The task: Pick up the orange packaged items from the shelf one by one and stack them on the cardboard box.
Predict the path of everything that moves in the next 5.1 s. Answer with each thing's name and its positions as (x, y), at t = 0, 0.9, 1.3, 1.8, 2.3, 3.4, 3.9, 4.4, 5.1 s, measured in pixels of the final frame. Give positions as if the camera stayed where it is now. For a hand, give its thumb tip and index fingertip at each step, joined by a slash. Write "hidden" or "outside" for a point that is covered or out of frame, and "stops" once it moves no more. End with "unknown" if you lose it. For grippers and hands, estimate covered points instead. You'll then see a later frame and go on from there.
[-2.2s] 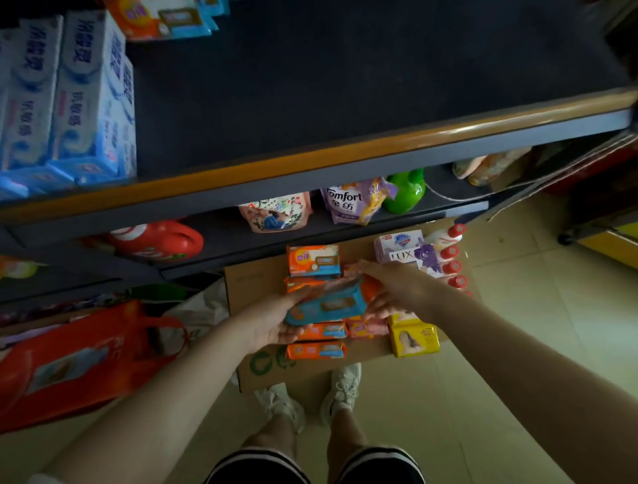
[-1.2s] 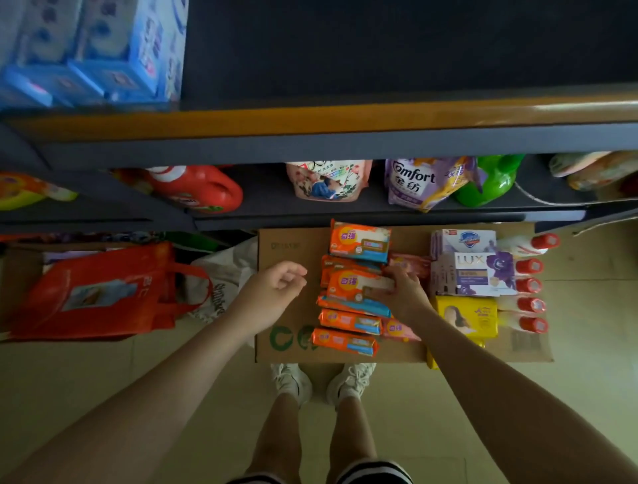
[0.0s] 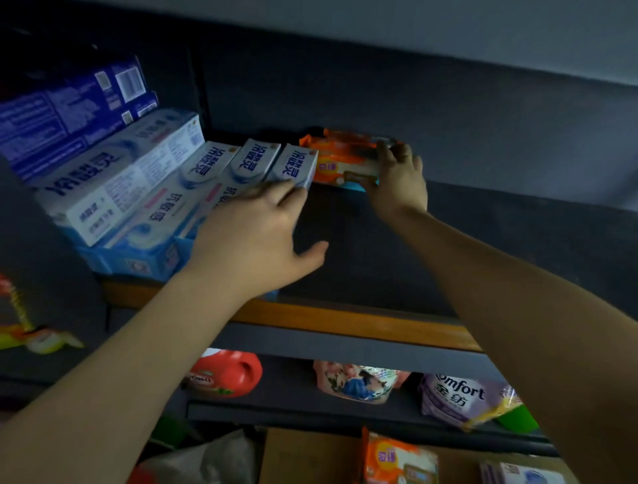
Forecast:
orange and blue soap pack: (342, 164) (502, 286) (490, 436) outside outside outside stops
orange and blue soap pack: (354, 138) (354, 138) (354, 138) (354, 138) (354, 138) (354, 138) (354, 138) (354, 138) (346, 156)
left hand: (327, 239)/(296, 194) (439, 290)/(402, 227) (408, 432)/(411, 367) (390, 460)/(393, 481) outside outside (343, 345)/(357, 276) (331, 270)/(291, 222) (316, 259)/(295, 219)
right hand: (362, 179)/(380, 143) (504, 364)/(516, 317) (489, 473)/(505, 420) outside outside outside (471, 318)/(462, 316) (379, 204)/(384, 199) (351, 171)/(382, 157)

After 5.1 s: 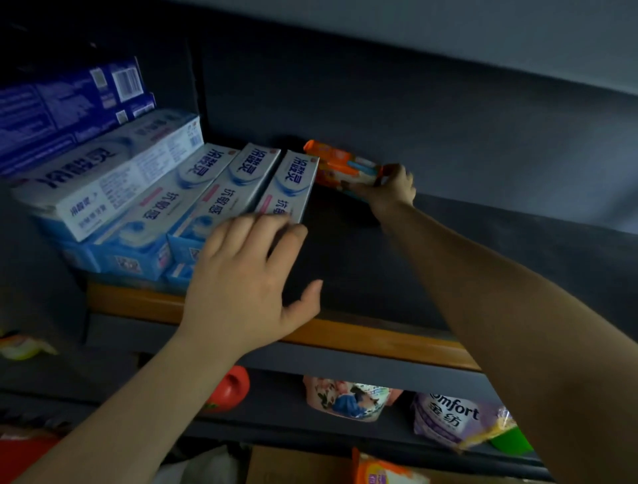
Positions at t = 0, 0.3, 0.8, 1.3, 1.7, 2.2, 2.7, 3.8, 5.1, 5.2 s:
orange and blue soap pack: (344, 167) (349, 197) (454, 350) (435, 483) outside outside outside outside outside outside
left hand: (311, 269)/(291, 227) (306, 270)/(288, 230) (389, 360)/(351, 296) outside/(372, 411) outside outside outside outside outside outside
right hand: (349, 181)/(380, 169) (343, 204)/(362, 195) (456, 399)/(466, 349) outside/(467, 445) outside outside outside outside outside outside

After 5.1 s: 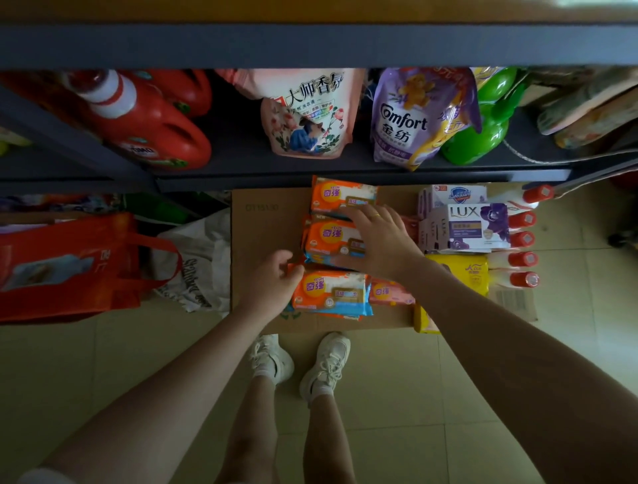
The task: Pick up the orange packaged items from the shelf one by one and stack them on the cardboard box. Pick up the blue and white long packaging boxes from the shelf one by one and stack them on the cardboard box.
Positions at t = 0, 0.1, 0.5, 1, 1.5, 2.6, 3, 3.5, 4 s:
blue and white toothpaste box: outside outside outside outside outside (208, 195) (175, 246) (225, 300) (225, 265)
left hand: (301, 261)/(291, 249) (297, 255)/(294, 246) (146, 159)/(149, 119) outside outside (215, 228)/(205, 167) (202, 236)/(221, 207) (222, 255)/(239, 228) (235, 286)/(241, 266)
right hand: (330, 255)/(340, 203) (334, 244)/(340, 203) (235, 112)/(224, 110) outside outside (259, 260)/(283, 209) (208, 287)/(263, 264) (268, 276)/(242, 275) (248, 255)/(258, 251)

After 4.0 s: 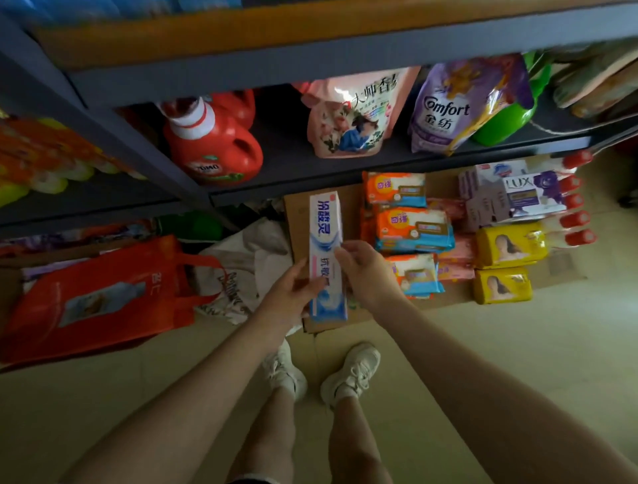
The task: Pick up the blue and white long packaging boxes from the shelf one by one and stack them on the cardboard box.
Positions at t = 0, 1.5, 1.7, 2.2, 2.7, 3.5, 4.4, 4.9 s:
blue and white toothpaste box: (327, 256) (139, 149) (139, 149) (139, 149) (139, 149) (139, 149) (139, 149) hidden
blue and white toothpaste box: outside outside outside outside (255, 117) (296, 142) (314, 252) (351, 245)
left hand: (327, 278)/(327, 260) (17, 3)/outside outside outside (253, 146)/(233, 41) (280, 153)/(266, 91) (312, 244)/(314, 237) (344, 240)/(345, 235)
right hand: (335, 248)/(338, 244) outside outside outside (285, 188)/(292, 137) (313, 177)/(279, 187) (391, 211)/(381, 212) (387, 199)/(377, 201)

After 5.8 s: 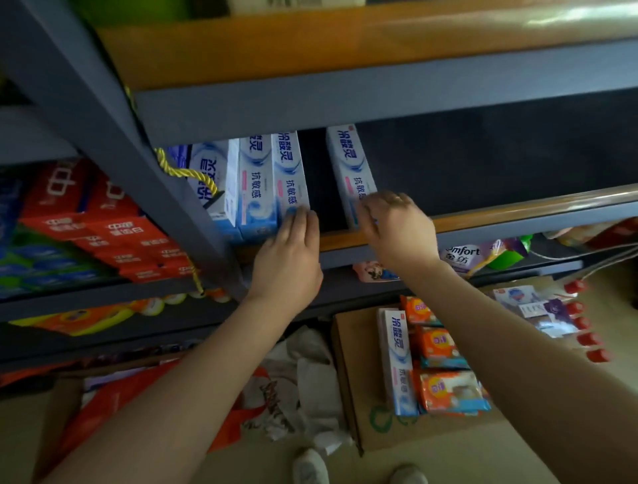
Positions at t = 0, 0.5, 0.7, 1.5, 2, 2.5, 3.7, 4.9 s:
blue and white toothpaste box: (352, 172) (358, 182) (368, 221) (406, 314) (425, 353) (369, 368) (380, 379) (380, 379)
blue and white toothpaste box: (290, 178) (290, 178) (290, 178) (290, 178) (290, 178) (290, 178) (290, 178) (356, 274)
left hand: (314, 265)/(307, 211) (320, 253)/(313, 217) (341, 214)/(338, 206) (409, 326)/(398, 304) (394, 323)/(409, 323) (367, 363)/(360, 345) (269, 264)/(267, 215) (347, 253)/(336, 237)
right hand: (357, 202)/(363, 205) (355, 176)/(358, 189) (381, 264)/(357, 250) (416, 338)/(410, 312) (431, 347)/(424, 343) (435, 338)/(428, 344) (297, 238)/(290, 204) (390, 330)/(353, 313)

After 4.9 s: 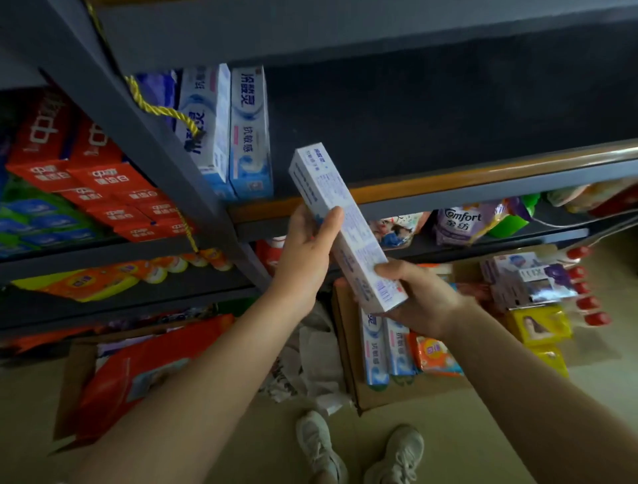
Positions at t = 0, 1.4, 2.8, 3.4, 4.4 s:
blue and white toothpaste box: (347, 228) (356, 346) (362, 337) (362, 337) hidden
blue and white toothpaste box: (250, 132) (250, 132) (270, 130) (318, 192) (389, 319)
left hand: (338, 207)/(329, 194) (354, 339)/(346, 328) (215, 219)/(220, 173) (297, 204)/(288, 182) (367, 289)/(385, 284)
right hand: (377, 277)/(344, 267) (415, 303)/(410, 306) (263, 167)/(279, 153) (331, 255)/(312, 217) (420, 322)/(402, 307)

